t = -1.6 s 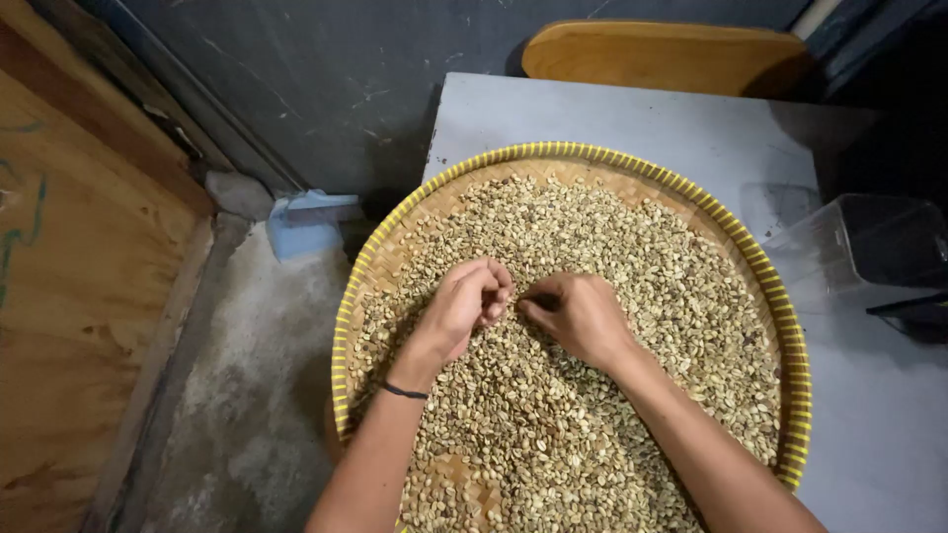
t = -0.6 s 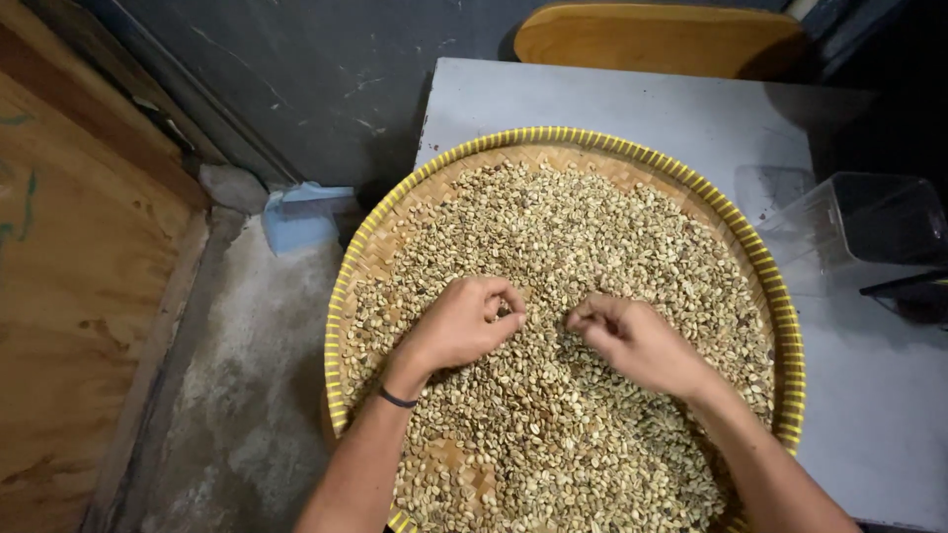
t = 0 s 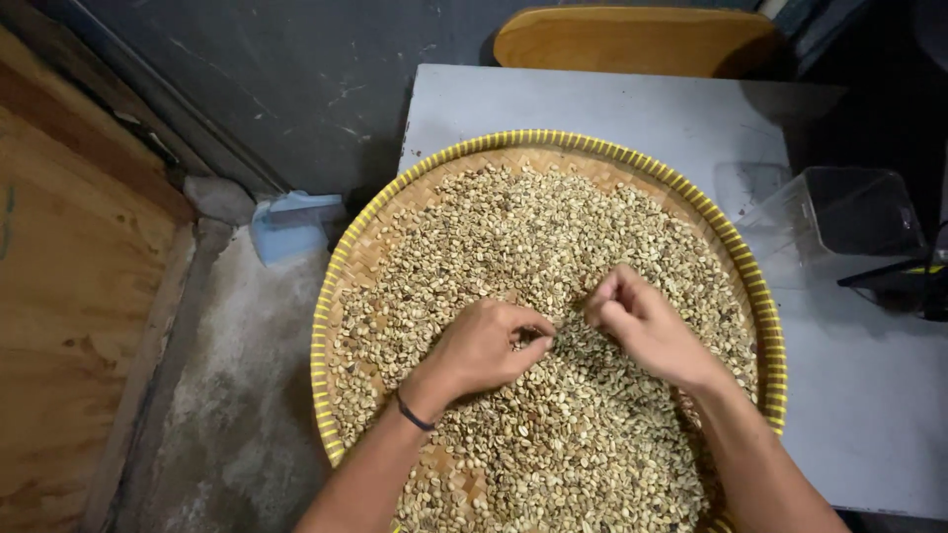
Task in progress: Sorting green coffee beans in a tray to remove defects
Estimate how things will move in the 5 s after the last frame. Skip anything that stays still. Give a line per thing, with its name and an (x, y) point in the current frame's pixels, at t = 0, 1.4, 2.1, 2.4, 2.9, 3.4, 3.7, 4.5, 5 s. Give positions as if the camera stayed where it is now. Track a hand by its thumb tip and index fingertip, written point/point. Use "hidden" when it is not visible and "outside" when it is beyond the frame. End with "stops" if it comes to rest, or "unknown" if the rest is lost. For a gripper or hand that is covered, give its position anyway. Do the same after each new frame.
left hand: (543, 343)/(555, 338) (552, 371)/(557, 374) (519, 305)/(537, 315) (537, 374)/(536, 358) (508, 337)/(531, 335) (503, 326)/(515, 316) (523, 317)/(532, 313) (494, 270)/(510, 283) (516, 338)/(527, 330)
right hand: (599, 308)/(590, 309) (611, 315)/(590, 328) (561, 390)/(557, 374) (568, 323)/(568, 313) (550, 383)/(536, 369) (566, 330)/(547, 315) (558, 319)/(545, 308) (540, 334)/(528, 332) (588, 306)/(567, 309)

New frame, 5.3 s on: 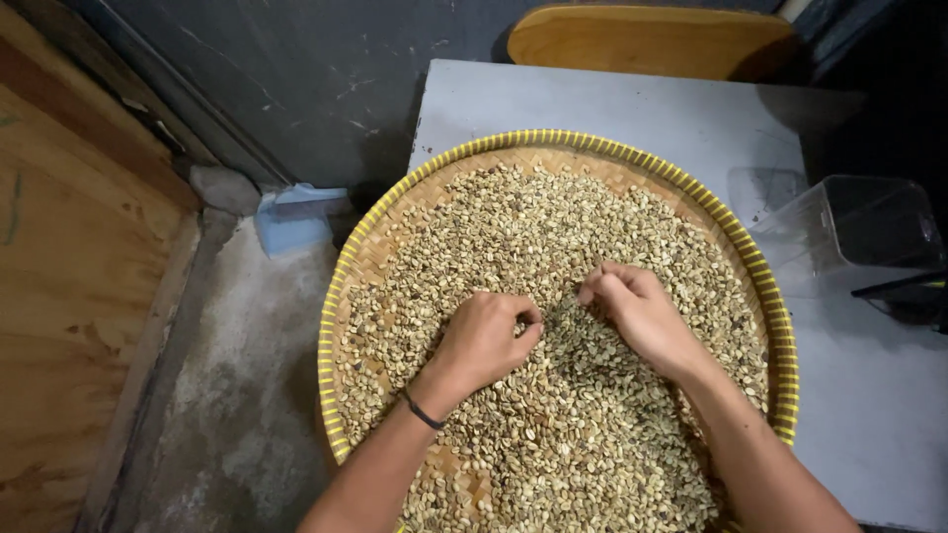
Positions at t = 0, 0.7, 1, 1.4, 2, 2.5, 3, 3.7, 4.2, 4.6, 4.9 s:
left hand: (532, 336)/(536, 339) (499, 262)/(514, 262) (522, 292)/(534, 291) (526, 299)/(549, 295) (539, 322)/(556, 308) (544, 326)/(550, 322) (550, 326)/(552, 324) (520, 282)/(533, 286) (553, 329)/(569, 325) (574, 342)/(583, 340) (576, 352)/(577, 352)
right hand: (600, 284)/(574, 298) (556, 290)/(553, 280) (573, 292)/(571, 293) (604, 300)/(602, 292) (591, 326)/(581, 331) (604, 304)/(590, 319) (590, 329)/(584, 335) (590, 343)/(585, 340) (605, 324)/(600, 328) (620, 301)/(603, 313) (622, 284)/(599, 302)

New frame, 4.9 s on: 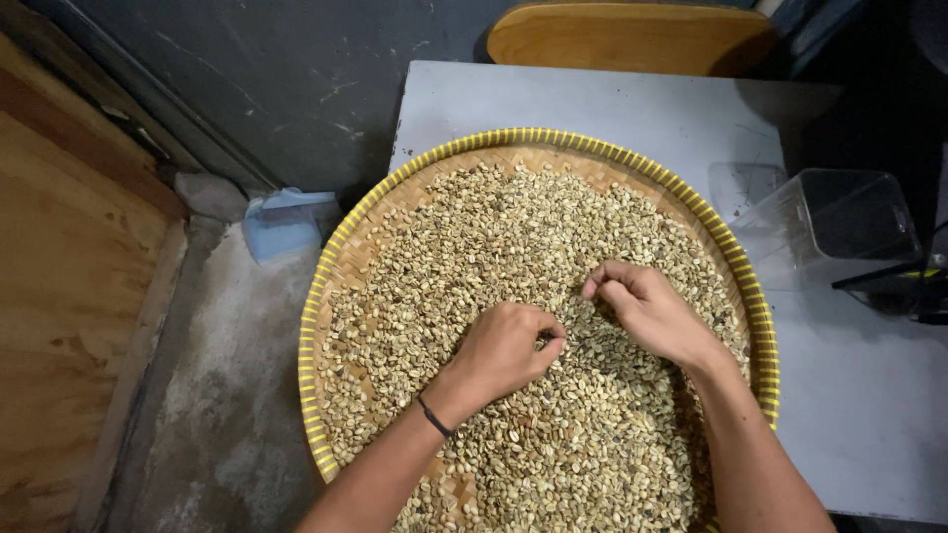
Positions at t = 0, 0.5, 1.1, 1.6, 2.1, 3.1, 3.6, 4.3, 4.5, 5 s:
left hand: (556, 352)/(558, 352) (501, 272)/(513, 282) (498, 272)/(511, 272) (505, 281)/(520, 279) (531, 292)/(540, 289) (490, 261)/(505, 258) (505, 318)/(514, 316) (508, 326)/(521, 322) (515, 335)/(527, 328) (506, 286)/(517, 296)
right hand: (600, 282)/(579, 301) (564, 297)/(558, 293) (588, 273)/(561, 275) (557, 284)/(551, 290) (584, 271)/(587, 267) (556, 285)/(551, 297) (572, 272)/(556, 273) (547, 338)/(539, 338) (553, 319)/(553, 329) (574, 317)/(560, 336)

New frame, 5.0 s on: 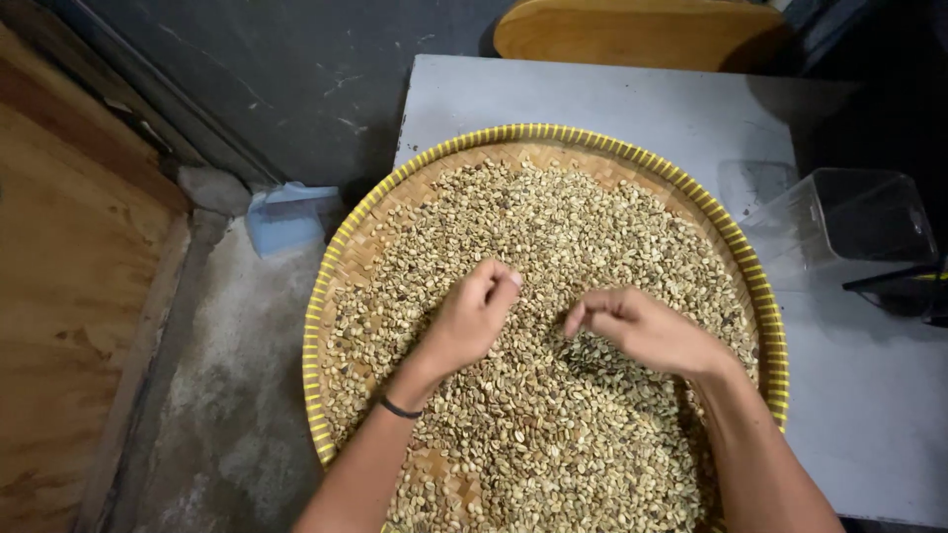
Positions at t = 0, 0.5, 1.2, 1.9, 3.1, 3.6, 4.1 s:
left hand: (512, 284)/(523, 294) (518, 294)/(527, 308) (538, 370)/(545, 374) (512, 287)/(527, 299) (536, 388)/(551, 383) (539, 391)/(546, 386) (494, 290)/(507, 307)
right hand: (580, 316)/(566, 335) (570, 362)/(563, 357) (590, 313)/(581, 318) (558, 370)/(553, 371) (586, 341)/(584, 341) (583, 340)/(568, 363) (555, 389)/(548, 387)

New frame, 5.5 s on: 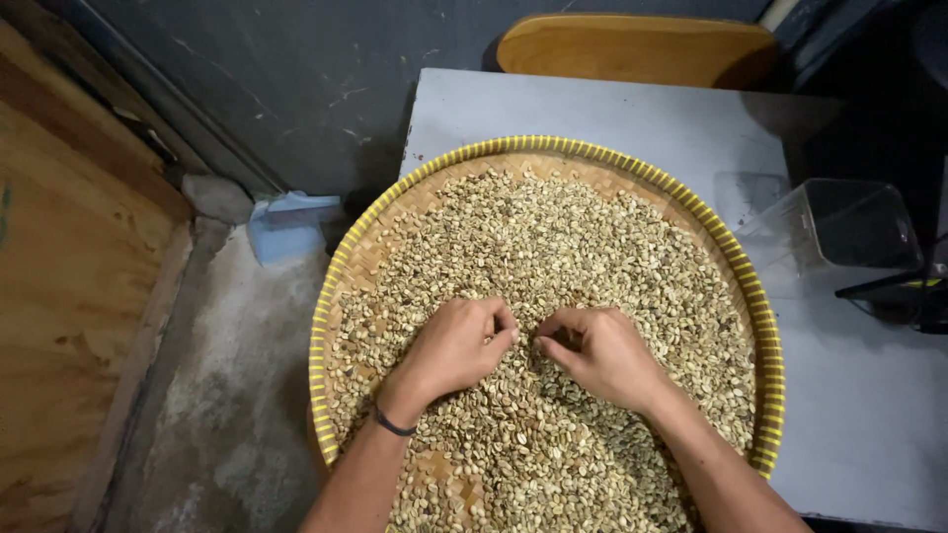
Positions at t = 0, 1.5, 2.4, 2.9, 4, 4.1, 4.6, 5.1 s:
handful of defective coffee beans: hidden (571, 338) (747, 264) (844, 222) (782, 250) stops
left hand: (505, 336)/(507, 338) (561, 287)/(571, 289) (554, 334)/(518, 273) (553, 323)/(520, 266) (520, 303)/(504, 259) (522, 304)/(505, 257) (547, 308)/(551, 283) (607, 293)/(622, 291)
right hand: (548, 348)/(540, 348) (559, 274)/(533, 299) (797, 199)/(788, 249) (883, 217)/(843, 217) (501, 372)/(529, 298) (494, 387)/(525, 302) (645, 312)/(641, 303) (628, 316)/(629, 311)

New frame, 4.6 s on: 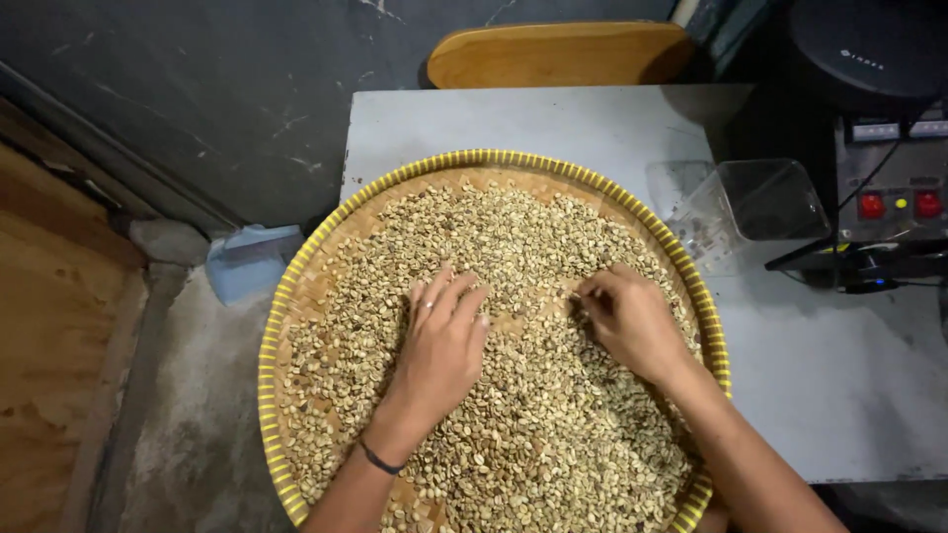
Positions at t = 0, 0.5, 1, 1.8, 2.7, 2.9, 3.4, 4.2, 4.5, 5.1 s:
left hand: (485, 318)/(489, 293) (547, 295)/(562, 291) (559, 299)/(556, 296) (549, 314)/(549, 312) (515, 293)/(522, 290) (505, 303)/(521, 304) (534, 355)/(544, 355) (505, 301)/(511, 317) (501, 297)/(519, 304) (495, 308)/(509, 308)
right hand: (587, 308)/(582, 300) (574, 314)/(576, 309) (582, 309)/(578, 301) (581, 289)/(584, 290) (572, 319)/(569, 317) (574, 326)/(574, 321) (598, 308)/(577, 309) (570, 319)/(563, 325) (589, 313)/(573, 322) (547, 351)/(541, 349)

